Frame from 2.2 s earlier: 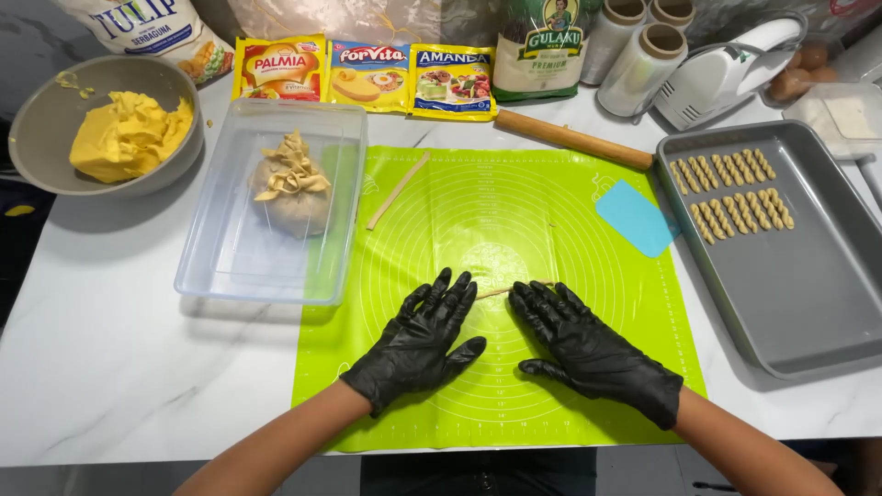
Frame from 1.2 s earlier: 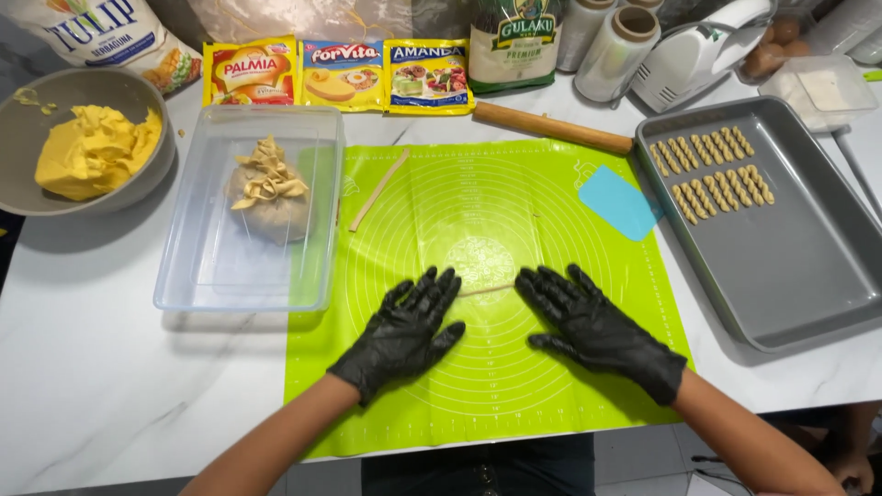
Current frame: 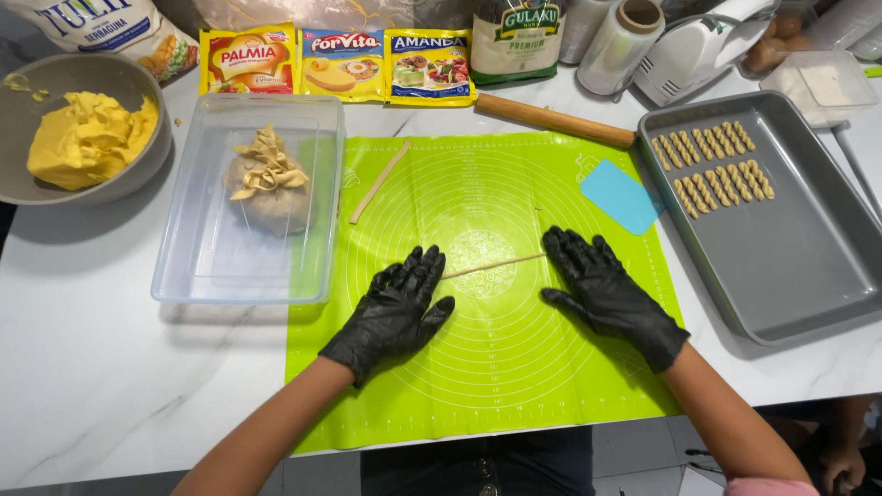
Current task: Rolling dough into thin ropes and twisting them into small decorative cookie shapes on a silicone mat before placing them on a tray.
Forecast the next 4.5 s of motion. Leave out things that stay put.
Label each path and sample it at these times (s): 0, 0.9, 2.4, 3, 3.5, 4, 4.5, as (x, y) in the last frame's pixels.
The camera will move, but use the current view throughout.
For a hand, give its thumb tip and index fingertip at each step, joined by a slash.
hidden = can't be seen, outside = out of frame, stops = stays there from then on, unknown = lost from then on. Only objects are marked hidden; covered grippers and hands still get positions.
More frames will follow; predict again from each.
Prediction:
thin dough strip: (492, 266) (497, 289) (502, 276) (497, 276) (503, 268) (516, 229) (484, 268)
left hand: (449, 305)/(442, 257) (453, 342)/(446, 288) (474, 365)/(485, 327) (491, 388)/(507, 340) (518, 336)/(536, 306) (484, 280)/(501, 250) (479, 239)/(489, 225)
right hand: (544, 293)/(546, 234) (552, 344)/(550, 283) (526, 242)/(529, 234) (525, 251)/(506, 217) (514, 236)/(487, 212) (532, 215)/(520, 204) (502, 250)/(491, 235)

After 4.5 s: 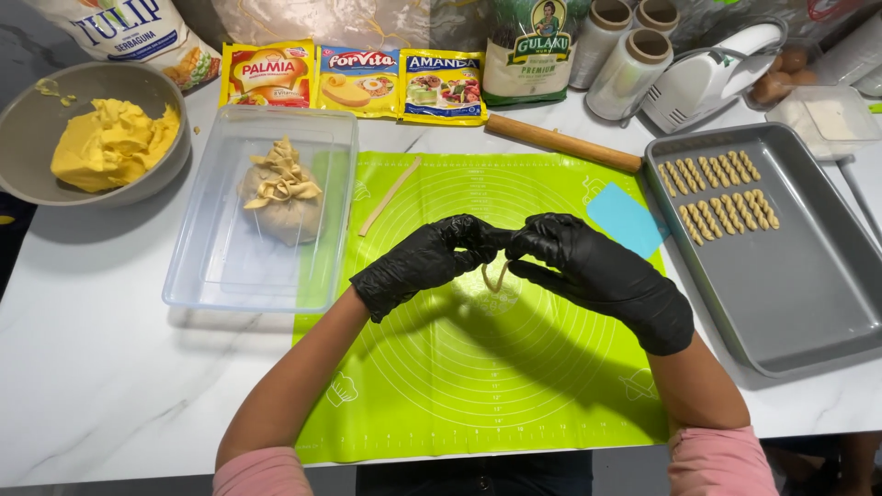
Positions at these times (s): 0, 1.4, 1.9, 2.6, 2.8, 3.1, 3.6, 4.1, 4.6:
thin dough strip: (493, 287) (527, 258) (507, 244) (502, 246) (507, 241) (503, 248) (658, 191) (782, 168) (779, 169)
left hand: (489, 257)/(499, 244) (507, 279)/(490, 204) (502, 258)/(513, 249) (478, 238)/(489, 224) (481, 234)/(489, 234) (478, 239)/(482, 246) (473, 242)/(490, 240) (469, 230)/(490, 237) (458, 231)/(485, 239)
right hand: (512, 270)/(502, 254) (520, 249)/(520, 231) (539, 248)/(529, 234) (534, 250)/(523, 239) (535, 250)/(526, 234) (539, 247)/(525, 241) (699, 193)/(694, 164) (809, 160)/(820, 155) (805, 163)/(807, 150)

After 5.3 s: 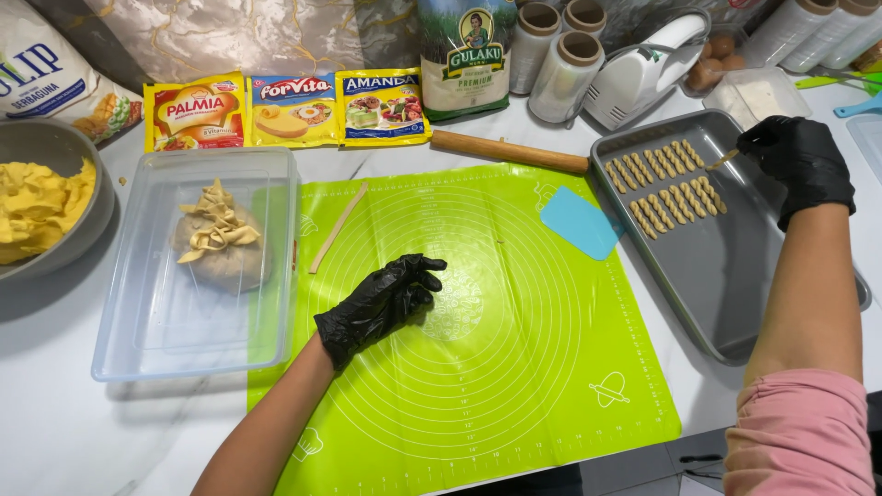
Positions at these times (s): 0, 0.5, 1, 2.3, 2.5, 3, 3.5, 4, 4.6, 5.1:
thin dough strip: (724, 160) (725, 159) (728, 164) (709, 141) (711, 143) (705, 146) (703, 156) stops
left hand: (413, 260)/(442, 266) (413, 262)/(441, 264) (414, 260)/(441, 264) (412, 261)/(441, 263) (412, 261)/(443, 262) (410, 265)/(442, 261) (412, 264)/(443, 265) (421, 270)/(445, 267) (420, 288)/(434, 291) (425, 283)/(441, 285)
right hand: (741, 144)/(749, 140) (745, 143)/(755, 136) (749, 152)/(756, 144) (729, 141)/(736, 135) (731, 148)/(740, 143) (717, 173)/(723, 168) (725, 174)/(725, 167) (642, 136)/(643, 127) (392, 196)/(374, 153) (367, 193)/(351, 138)

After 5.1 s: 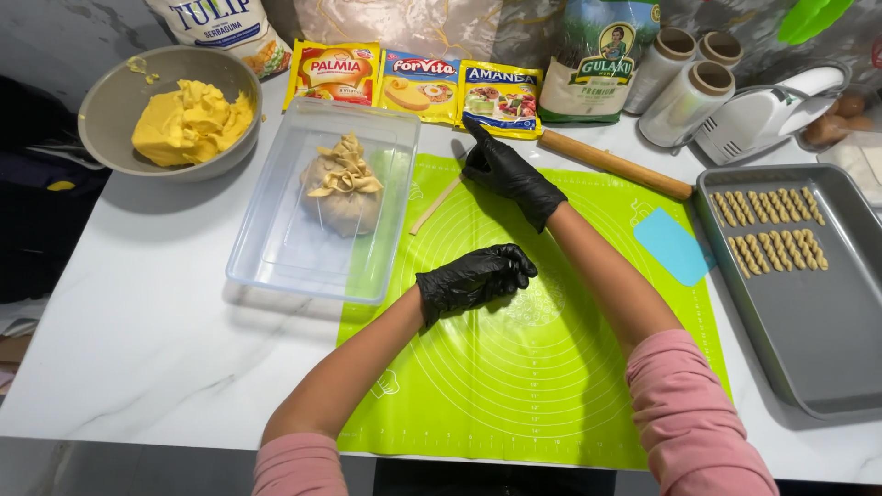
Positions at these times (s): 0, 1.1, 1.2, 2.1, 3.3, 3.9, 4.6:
thin dough strip: (438, 201) (514, 284) (517, 289) hidden (533, 313) stops
left hand: (518, 264)/(532, 269) (489, 213)/(506, 193) (497, 230)/(513, 210) (525, 331)/(528, 280) (512, 364)/(512, 309) (532, 361)/(534, 305) (529, 340)/(524, 282)
right hand: (465, 176)/(464, 121) (561, 266)/(549, 226) (574, 283)/(564, 248) (532, 340)/(533, 279) (555, 380)/(551, 318) (540, 378)/(537, 313) (539, 361)/(542, 290)

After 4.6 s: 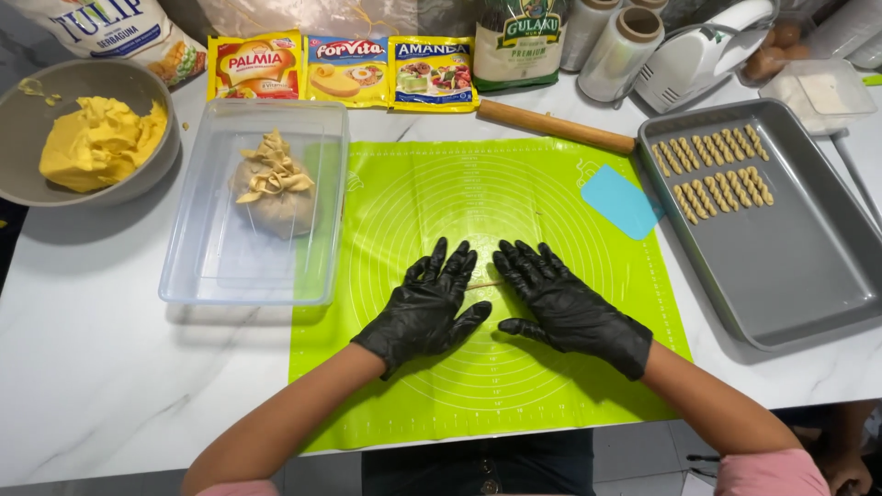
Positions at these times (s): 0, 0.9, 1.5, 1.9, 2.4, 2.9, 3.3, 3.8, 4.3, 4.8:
thin dough strip: (484, 285) (483, 309) (466, 296) (497, 289) (477, 293) (485, 292) stops
left hand: (483, 314)/(473, 257) (446, 366)/(445, 314) (393, 315)/(427, 282) (427, 316)/(462, 287) (446, 325)/(448, 276) (450, 364)/(441, 305) (470, 385)/(476, 333) (452, 370)/(464, 327) (464, 390)/(462, 340) (473, 385)/(494, 347)
right hand: (498, 333)/(494, 262) (531, 374)/(523, 313) (516, 289)/(515, 275) (545, 276)/(549, 267) (528, 339)/(520, 287) (534, 324)/(526, 269) (507, 286)/(499, 230) (504, 251)/(490, 230) (527, 290)/(512, 250) (508, 265)/(490, 226)

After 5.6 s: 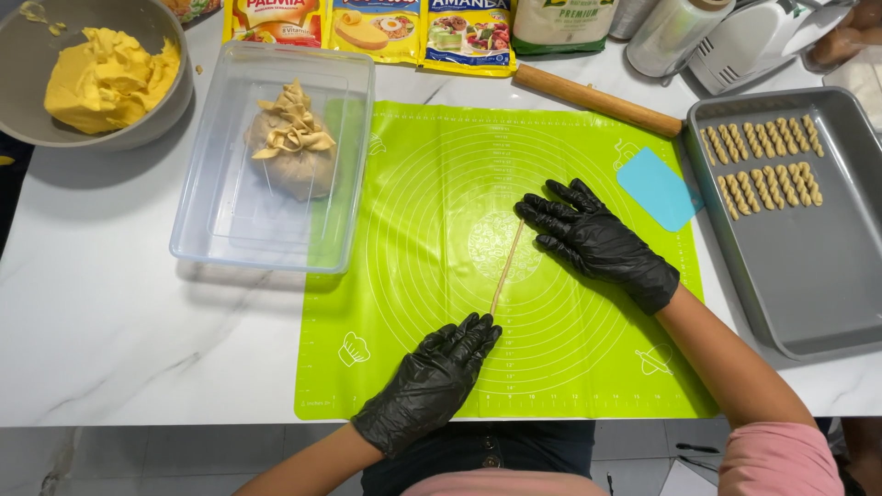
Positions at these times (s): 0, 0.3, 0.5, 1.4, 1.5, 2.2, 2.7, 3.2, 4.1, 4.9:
thin dough strip: (507, 266) (508, 275) (514, 266) (540, 225) (539, 237) (511, 231) (553, 215) (566, 207) stops
left hand: (469, 365)/(498, 332) (497, 376)/(529, 350) (488, 337)/(532, 335) (500, 240)/(501, 234) (520, 210)/(519, 200) (539, 216)/(547, 177) (558, 238)/(556, 154) (528, 218)/(556, 189) (516, 201)/(527, 205) (528, 219)/(535, 217)
right hand: (540, 242)/(520, 208) (522, 231)/(499, 201) (536, 209)/(499, 190) (579, 211)/(566, 133) (575, 218)/(556, 147) (545, 231)/(531, 142) (574, 210)/(558, 176) (606, 208)/(587, 188) (620, 209)/(601, 189) (598, 217)/(582, 189)

